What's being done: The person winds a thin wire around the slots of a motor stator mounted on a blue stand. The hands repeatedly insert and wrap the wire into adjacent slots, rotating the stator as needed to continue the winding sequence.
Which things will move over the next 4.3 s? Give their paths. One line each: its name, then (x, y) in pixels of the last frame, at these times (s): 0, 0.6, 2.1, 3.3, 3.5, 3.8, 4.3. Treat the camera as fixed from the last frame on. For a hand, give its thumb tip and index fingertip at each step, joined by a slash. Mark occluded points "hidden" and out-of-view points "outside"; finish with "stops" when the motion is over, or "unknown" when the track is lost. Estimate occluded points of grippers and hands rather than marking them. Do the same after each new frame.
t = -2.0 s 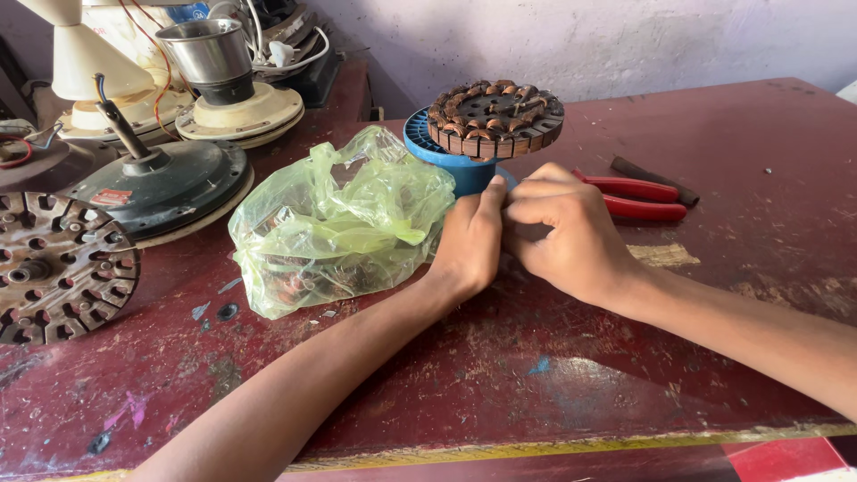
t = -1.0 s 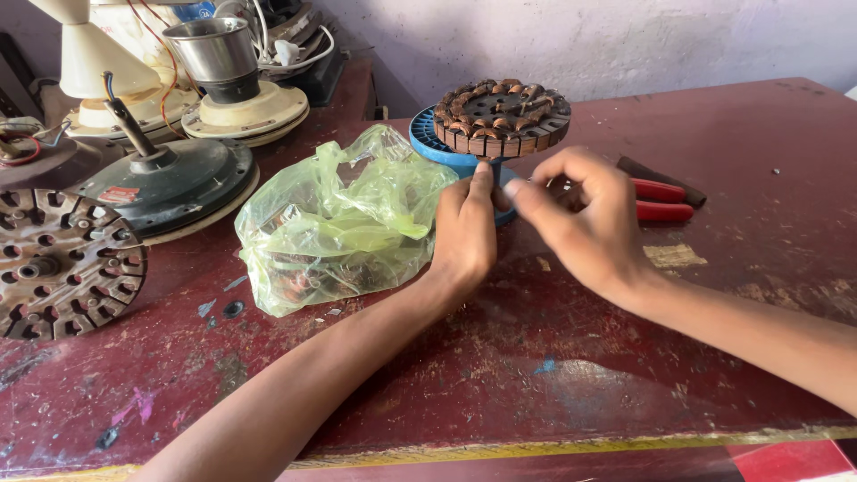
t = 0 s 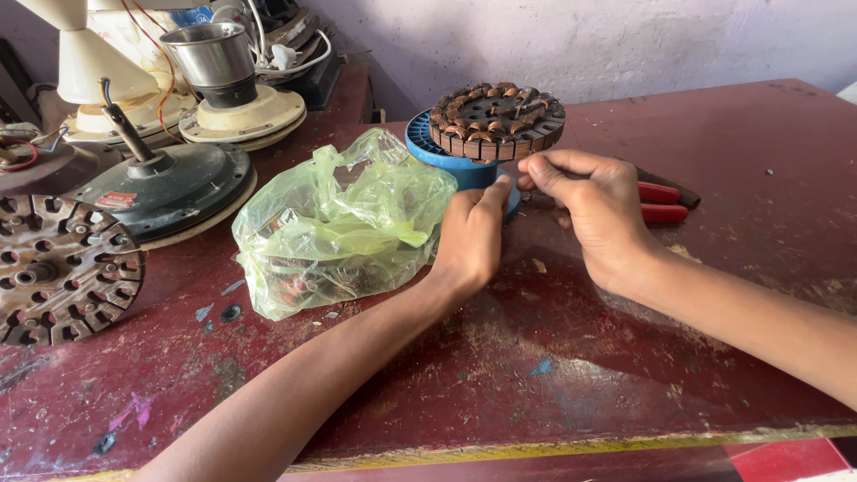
thin copper wire: (517, 174) (527, 146) (637, 173) (599, 176) (569, 172) (552, 155) (565, 144)
left hand: (498, 176)/(501, 226) (535, 159)/(535, 190) (660, 212)/(635, 235) (634, 239)/(616, 257) (606, 239)/(587, 256) (602, 239)/(585, 257) (612, 217)/(596, 241)
right hand: (535, 167)/(524, 169) (532, 139)/(520, 113) (649, 166)/(628, 161) (622, 178)/(604, 168) (594, 171)/(584, 150) (577, 157)/(555, 143) (599, 141)/(577, 127)

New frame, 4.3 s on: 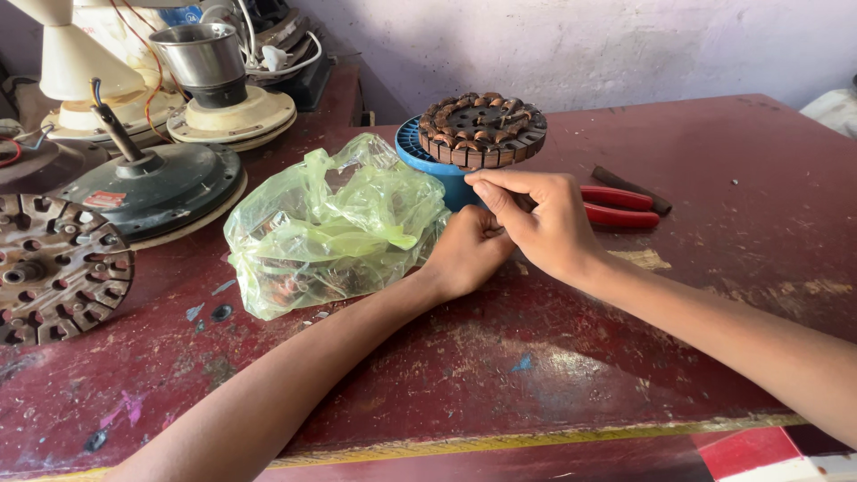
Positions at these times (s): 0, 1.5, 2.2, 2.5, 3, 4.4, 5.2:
thin copper wire: (473, 185) (555, 169) (489, 162) (507, 143) (516, 132) (518, 140) (527, 141)
left hand: (512, 234)/(504, 250) (559, 237)/(521, 243) (479, 162)/(487, 193) (504, 142)/(503, 159) (518, 132)/(516, 148) (529, 175)/(529, 184) (524, 179)/(516, 194)
right hand: (483, 189)/(474, 177) (571, 140)/(556, 156) (493, 194)/(489, 188) (521, 192)/(507, 172) (521, 192)/(516, 180) (524, 127)/(509, 133) (535, 118)/(521, 123)

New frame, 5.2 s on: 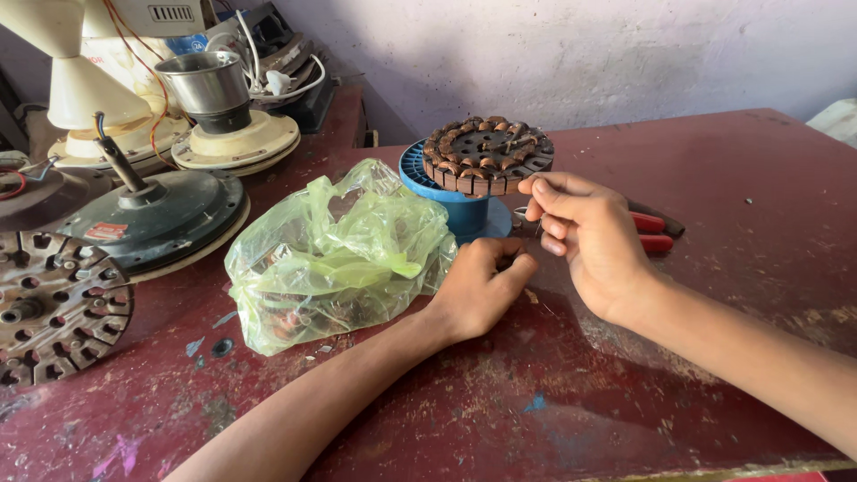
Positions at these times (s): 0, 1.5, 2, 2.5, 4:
thin copper wire: (532, 214) (486, 261) (531, 266) (521, 259) (494, 271)
left hand: (529, 261)/(518, 275) (486, 243)/(491, 266) (520, 274)/(516, 287) (558, 324)/(545, 330) (490, 252)/(505, 269)
right hand: (542, 188)/(523, 191) (495, 337)/(504, 335) (549, 260)/(551, 254) (527, 245)/(511, 257) (500, 339)/(493, 301)

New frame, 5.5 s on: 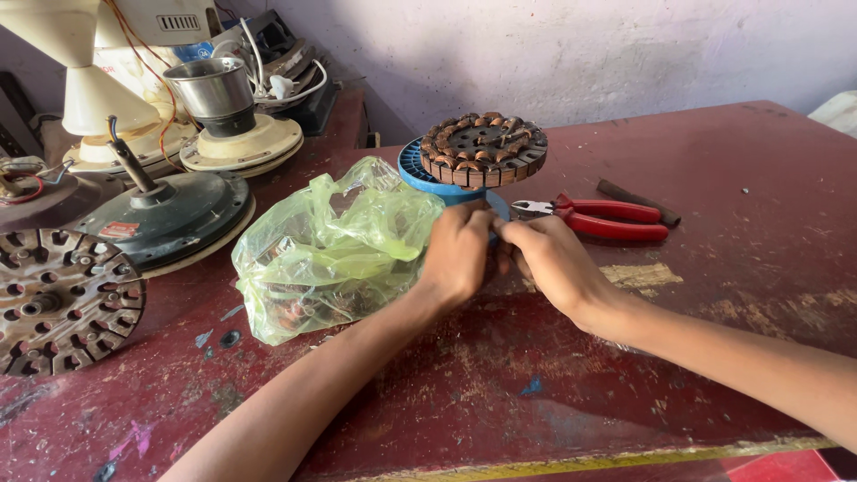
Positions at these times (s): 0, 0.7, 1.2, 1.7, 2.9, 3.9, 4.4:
thin copper wire: (495, 221) (476, 207) (454, 196) (479, 228) (509, 228) (496, 234) (489, 223)
left hand: (481, 207)/(492, 228) (494, 226)/(496, 240) (483, 245)/(490, 259) (505, 272)/(500, 270) (503, 203)/(505, 233) (487, 224)/(495, 233) (486, 220)/(491, 243)
right hand: (508, 225)/(512, 267) (483, 206)/(478, 192) (460, 200)/(452, 186) (487, 229)/(478, 222) (516, 250)/(531, 259) (506, 237)/(525, 263) (494, 222)/(498, 231)

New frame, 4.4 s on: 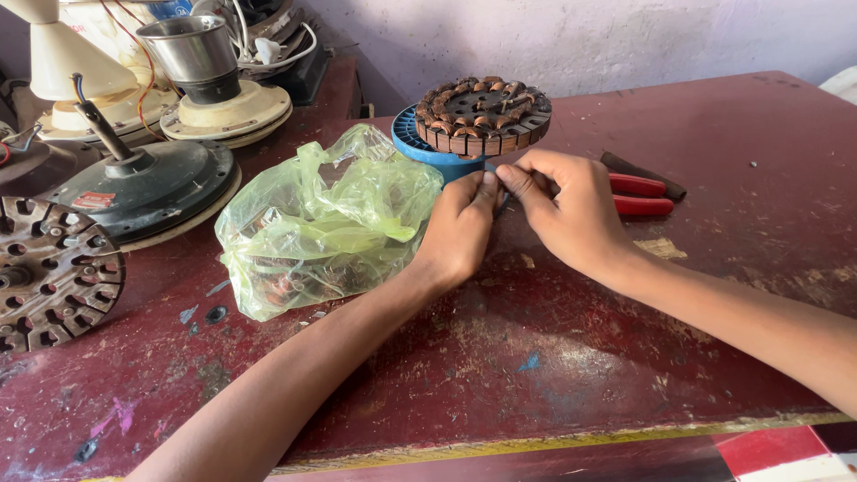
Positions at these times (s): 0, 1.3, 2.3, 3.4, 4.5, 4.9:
thin copper wire: (495, 177) (477, 172) (451, 194) (468, 199) (474, 209) (475, 216)
left hand: (492, 174)/(497, 203) (462, 180)/(464, 214) (439, 192)/(466, 195) (455, 182)/(478, 194) (461, 180)/(486, 215) (460, 179)/(488, 216)
right hand: (502, 174)/(507, 186) (503, 158)/(507, 168) (459, 207)/(457, 186) (486, 219)/(473, 208) (503, 223)/(483, 204) (497, 248)/(497, 245)

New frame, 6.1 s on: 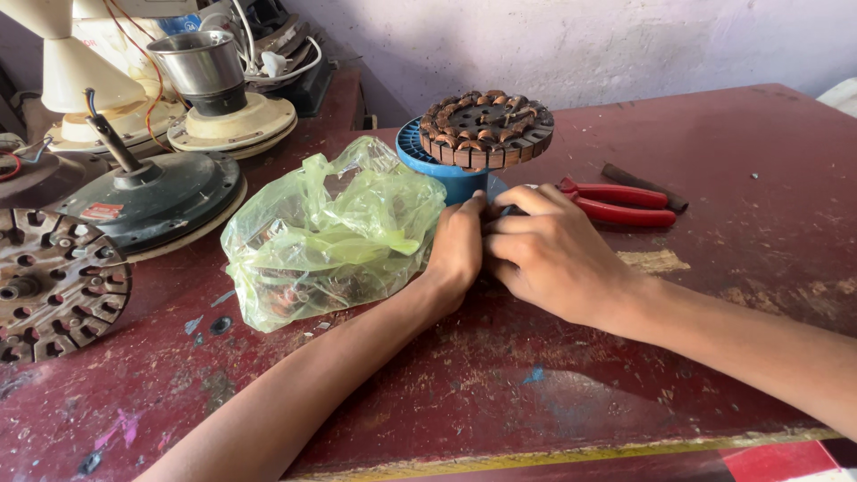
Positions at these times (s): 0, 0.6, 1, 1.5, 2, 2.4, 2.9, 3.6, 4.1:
thin copper wire: (483, 221) (486, 224) (510, 222) (505, 232) (507, 237) (519, 227) (512, 221) (507, 232) (498, 231)
left hand: (474, 191)/(498, 217) (477, 193)/(501, 216) (496, 185)/(517, 229) (495, 195)/(507, 241) (496, 191)/(520, 241) (503, 187)/(522, 228) (498, 178)/(532, 223) (497, 187)/(510, 236) (483, 188)/(505, 230)
right hand: (502, 266)/(503, 255) (512, 277)/(508, 259) (523, 231)/(518, 230) (519, 239)/(506, 228) (525, 253)/(520, 254) (539, 250)/(536, 243) (532, 243)/(524, 235) (525, 256)/(526, 257) (512, 257)/(506, 251)

